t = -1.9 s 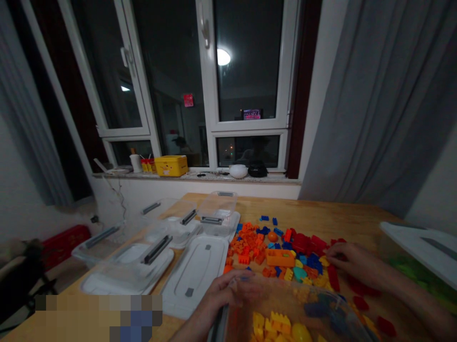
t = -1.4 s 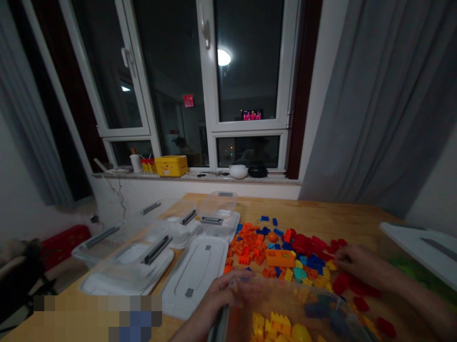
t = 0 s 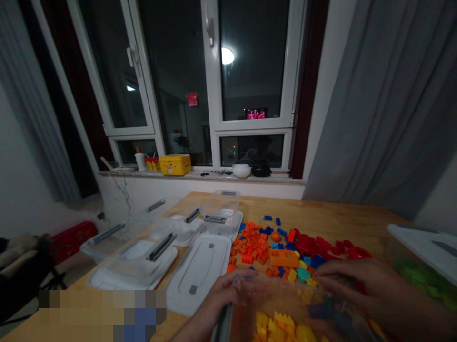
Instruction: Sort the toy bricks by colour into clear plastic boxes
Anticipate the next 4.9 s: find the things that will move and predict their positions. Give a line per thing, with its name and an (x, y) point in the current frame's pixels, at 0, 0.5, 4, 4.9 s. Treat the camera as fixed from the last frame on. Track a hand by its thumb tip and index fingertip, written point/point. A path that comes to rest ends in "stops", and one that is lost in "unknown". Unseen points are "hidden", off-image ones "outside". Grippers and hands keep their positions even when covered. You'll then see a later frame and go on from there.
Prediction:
right hand: (318, 283)/(313, 293) (338, 273)/(333, 273) (317, 311)/(305, 300) unknown

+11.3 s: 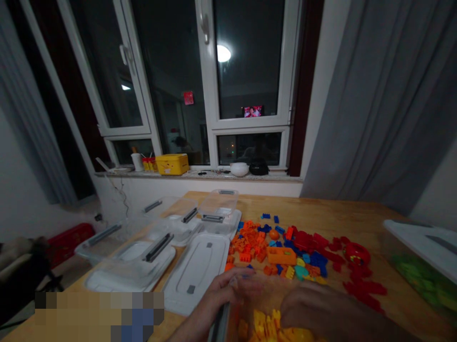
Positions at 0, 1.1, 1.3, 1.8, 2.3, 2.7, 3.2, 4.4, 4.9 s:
curved yellow toy piece: hidden hidden hidden (307, 265) (311, 268) (317, 268) (314, 268) (322, 331) hidden

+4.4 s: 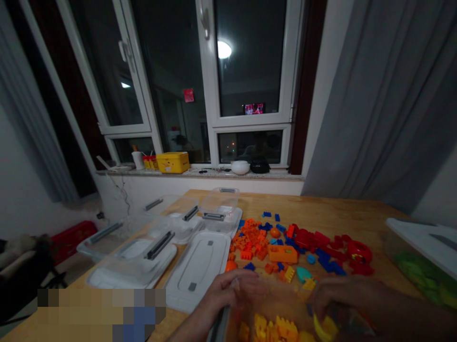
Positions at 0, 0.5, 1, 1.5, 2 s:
small yellow toy brick: hidden (329, 285) (329, 285) (329, 285) (323, 271)

